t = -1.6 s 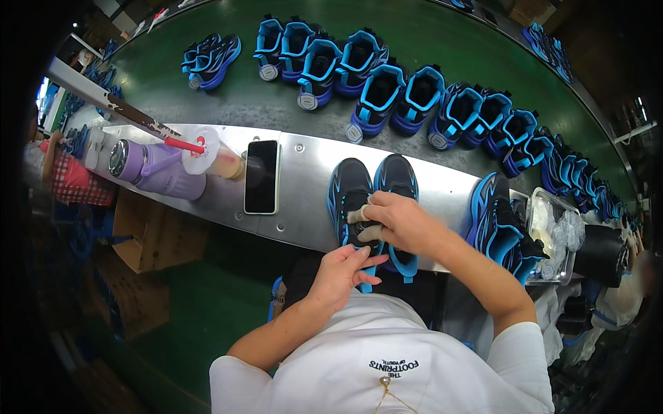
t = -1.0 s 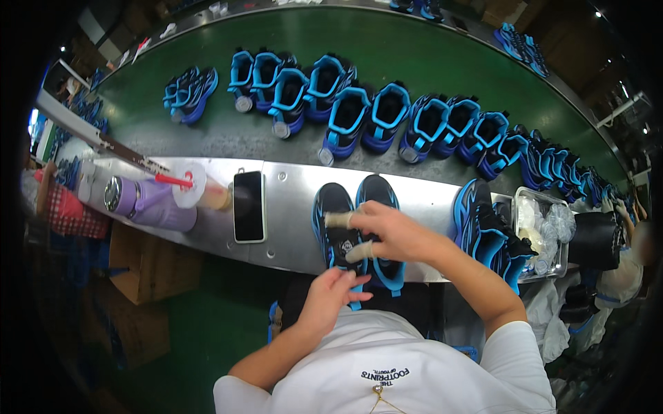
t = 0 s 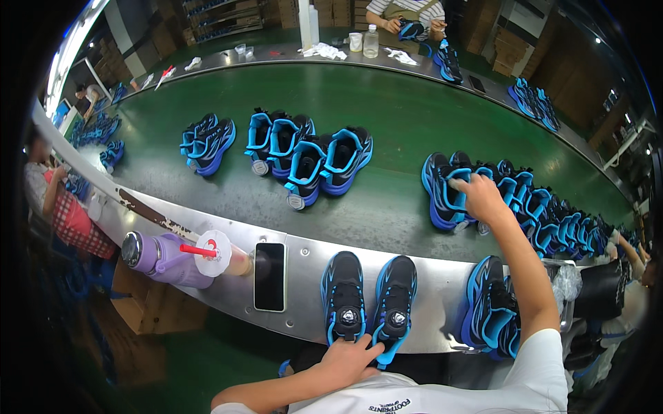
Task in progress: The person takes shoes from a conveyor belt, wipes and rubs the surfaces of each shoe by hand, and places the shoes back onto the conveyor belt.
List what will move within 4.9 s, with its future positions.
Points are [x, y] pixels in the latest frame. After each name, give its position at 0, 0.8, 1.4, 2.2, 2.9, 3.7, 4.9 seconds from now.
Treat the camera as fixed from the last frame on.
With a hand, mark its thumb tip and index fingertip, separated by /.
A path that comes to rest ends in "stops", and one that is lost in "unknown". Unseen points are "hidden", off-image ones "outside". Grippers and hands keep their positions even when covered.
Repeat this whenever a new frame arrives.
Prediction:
pair of black and blue sneakers: [369, 302] [326, 166] [301, 171] stops
pair of black and blue sneakers: [327, 166] [407, 139] [427, 107] [553, 249] [571, 282] stops
black and blue sneaker with tag: [260, 140] [260, 140] [256, 135] [258, 128] [366, 294] [363, 309] [384, 330]
black and blue sneaker: [287, 143] [287, 143] [283, 147] [307, 140] [393, 308] [403, 316] [415, 313]
black and blue sneaker with tag: [442, 191] [407, 190] stops
black and blue sneaker: [463, 184] [448, 189] stops
black and blue sneaker with tag: [485, 189] [474, 200] stops
left hand: [377, 366]/[375, 350] [345, 213]/[338, 199] [268, 143]/[255, 141] [245, 141]/[249, 132] [371, 329]/[352, 324] [341, 315]/[359, 311] [385, 335]/[386, 328]
right hand: [462, 199]/[447, 185] [400, 167]/[401, 146] [447, 95]/[439, 101] [572, 286]/[564, 278] [568, 313]/[577, 294] [400, 334]/[395, 318] [427, 341]/[425, 310]

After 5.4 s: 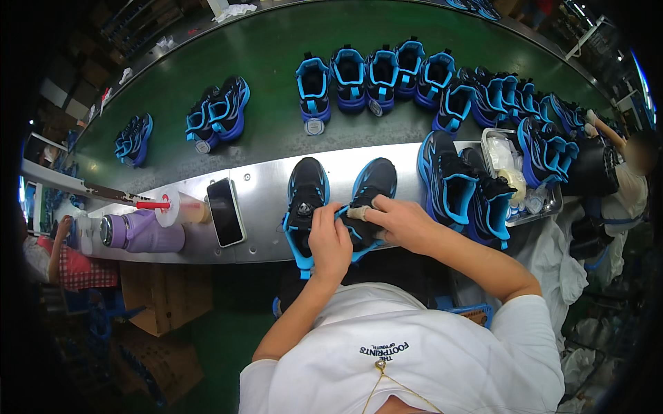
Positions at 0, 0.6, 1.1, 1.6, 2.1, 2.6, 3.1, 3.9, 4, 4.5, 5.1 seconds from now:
black and blue sneaker with tag: [306, 210] [306, 210] [319, 206] [322, 205] [327, 204] stops
black and blue sneaker: [369, 205] [369, 202] [372, 207] [372, 207] [372, 207] [376, 212] [377, 205] [385, 201] stops
left hand: [337, 222]/[338, 205] [368, 230]/[357, 236] [332, 224]/[328, 212] [328, 215]/[325, 208] [331, 217]/[321, 211] [329, 218]/[325, 213] [368, 238]/[371, 240] [377, 226]/[384, 233] [373, 229]/[380, 235] [381, 227]/[386, 235] [389, 228]/[396, 231]

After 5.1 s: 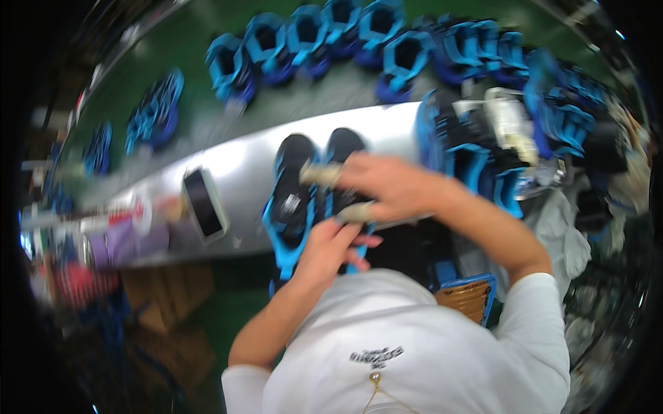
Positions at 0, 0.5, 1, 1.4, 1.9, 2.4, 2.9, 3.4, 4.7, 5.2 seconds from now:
black and blue sneaker: [348, 191] [337, 196] stops
black and blue sneaker with tag: [230, 68] [230, 68] [230, 68] [230, 68] [230, 68] [230, 68] [230, 68] [230, 68] [159, 101] [266, 30]
black and blue sneaker: [269, 48] [269, 48] [269, 48] [269, 48] [269, 48] [269, 48] [269, 48] [269, 48] [270, 21] [301, 11]
black and blue sneaker with tag: [308, 40] [308, 40] [308, 40] [308, 40] [308, 40] [308, 40] [308, 40] [308, 40] [313, 8] [327, 8]
left hand: [355, 219]/[366, 220] [349, 227]/[362, 233] [348, 228]/[361, 232] [350, 227]/[360, 235] [335, 234]/[331, 234] [352, 212]/[331, 205] [341, 221]/[333, 200] [309, 191]/[306, 170] [214, 70]/[211, 68] [249, 171]/[257, 162]
right hand: [345, 208]/[310, 184] [331, 217]/[298, 199] [336, 215]/[302, 202] [337, 215]/[301, 185] [354, 209]/[352, 155] [336, 233]/[329, 181] [335, 235]/[330, 178] [343, 200]/[342, 142] [281, 64]/[272, 39] [278, 71]/[284, 53]

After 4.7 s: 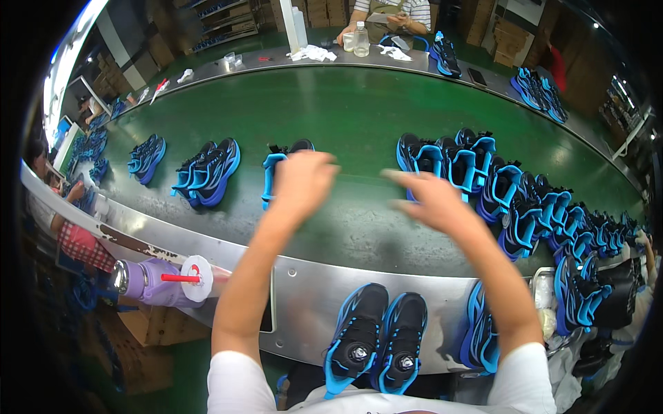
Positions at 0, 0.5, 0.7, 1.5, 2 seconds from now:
black and blue sneaker with tag: [284, 171] [404, 160] [402, 200] stops
black and blue sneaker: [420, 164] [441, 159] [436, 178] stops
black and blue sneaker with tag: [456, 168] [468, 176] stops
left hand: [345, 173]/[341, 166] [351, 295]/[361, 289] [374, 328]/[380, 319] [359, 349]/[365, 340] [351, 345]/[361, 332]
right hand: [406, 202]/[406, 172] [392, 199]/[402, 182] [446, 229]/[438, 208] [341, 288]/[339, 264] [341, 291]/[338, 271]

